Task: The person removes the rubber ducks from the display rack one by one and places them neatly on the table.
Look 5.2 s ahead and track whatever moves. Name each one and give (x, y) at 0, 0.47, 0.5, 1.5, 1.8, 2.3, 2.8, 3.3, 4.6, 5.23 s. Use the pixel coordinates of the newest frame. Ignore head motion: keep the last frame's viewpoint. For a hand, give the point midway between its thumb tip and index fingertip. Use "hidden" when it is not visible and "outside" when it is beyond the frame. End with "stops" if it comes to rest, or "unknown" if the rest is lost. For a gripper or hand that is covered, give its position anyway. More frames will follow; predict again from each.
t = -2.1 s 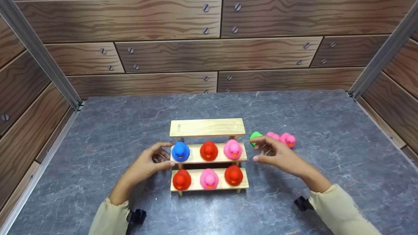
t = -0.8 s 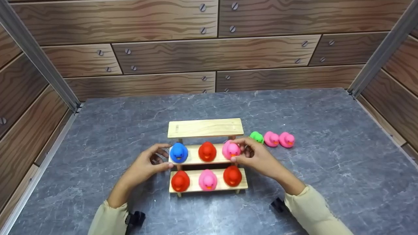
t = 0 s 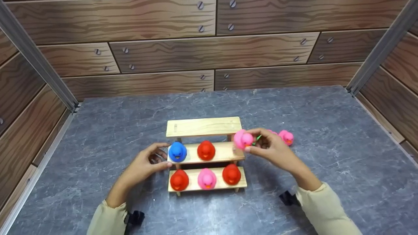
pink rubber duck: (244, 140) (252, 138) (252, 138) (259, 144) (260, 147) (263, 149) (263, 152) stops
right hand: (250, 145) (258, 143) (259, 144) (265, 150) (266, 152) (269, 154) (269, 157) (268, 159) (267, 156) (267, 153)

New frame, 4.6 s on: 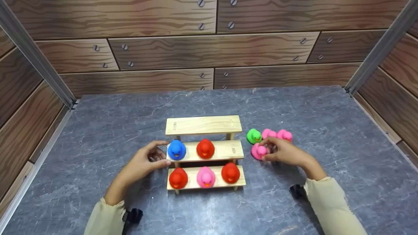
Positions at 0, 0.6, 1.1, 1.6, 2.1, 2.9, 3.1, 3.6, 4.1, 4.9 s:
right hand: (266, 155) (265, 151) (256, 149) (246, 148) (238, 149) (218, 149) (215, 150) (211, 151) (211, 152) (215, 153)

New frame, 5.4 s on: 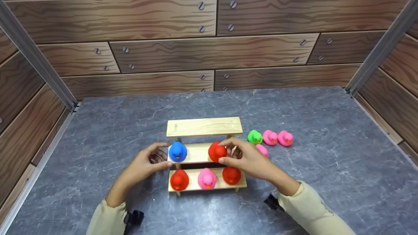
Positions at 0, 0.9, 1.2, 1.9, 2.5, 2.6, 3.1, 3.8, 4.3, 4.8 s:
red rubber duck: (217, 152) (250, 146) (259, 148) (273, 147) (277, 149) stops
right hand: (225, 156) (257, 150) (265, 152) (279, 151) (284, 154) stops

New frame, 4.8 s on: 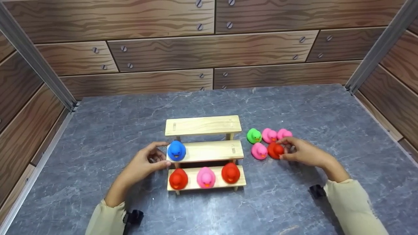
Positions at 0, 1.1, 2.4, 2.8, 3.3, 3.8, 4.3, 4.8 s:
right hand: (282, 153) (276, 148) (245, 152) (228, 154) (212, 153) (198, 153) (187, 154) (183, 153)

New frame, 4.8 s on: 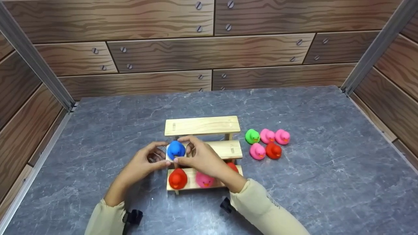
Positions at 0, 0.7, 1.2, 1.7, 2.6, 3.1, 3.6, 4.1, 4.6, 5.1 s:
blue rubber duck: (176, 151) (175, 151) (177, 151) (183, 149) (218, 147) (243, 142) (268, 141) (281, 141) (287, 143) (291, 146)
right hand: (183, 152) (181, 154) (183, 153) (190, 153) (225, 152) (250, 148) (274, 145) (287, 145) (292, 147) (297, 150)

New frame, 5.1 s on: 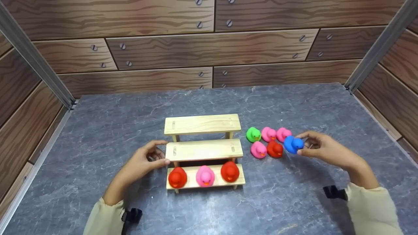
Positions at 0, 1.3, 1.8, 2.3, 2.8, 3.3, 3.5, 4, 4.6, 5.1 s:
right hand: (299, 149) (298, 154) (297, 154) (297, 153) (296, 149) (282, 153) (275, 157) (261, 164) (245, 172) (239, 176)

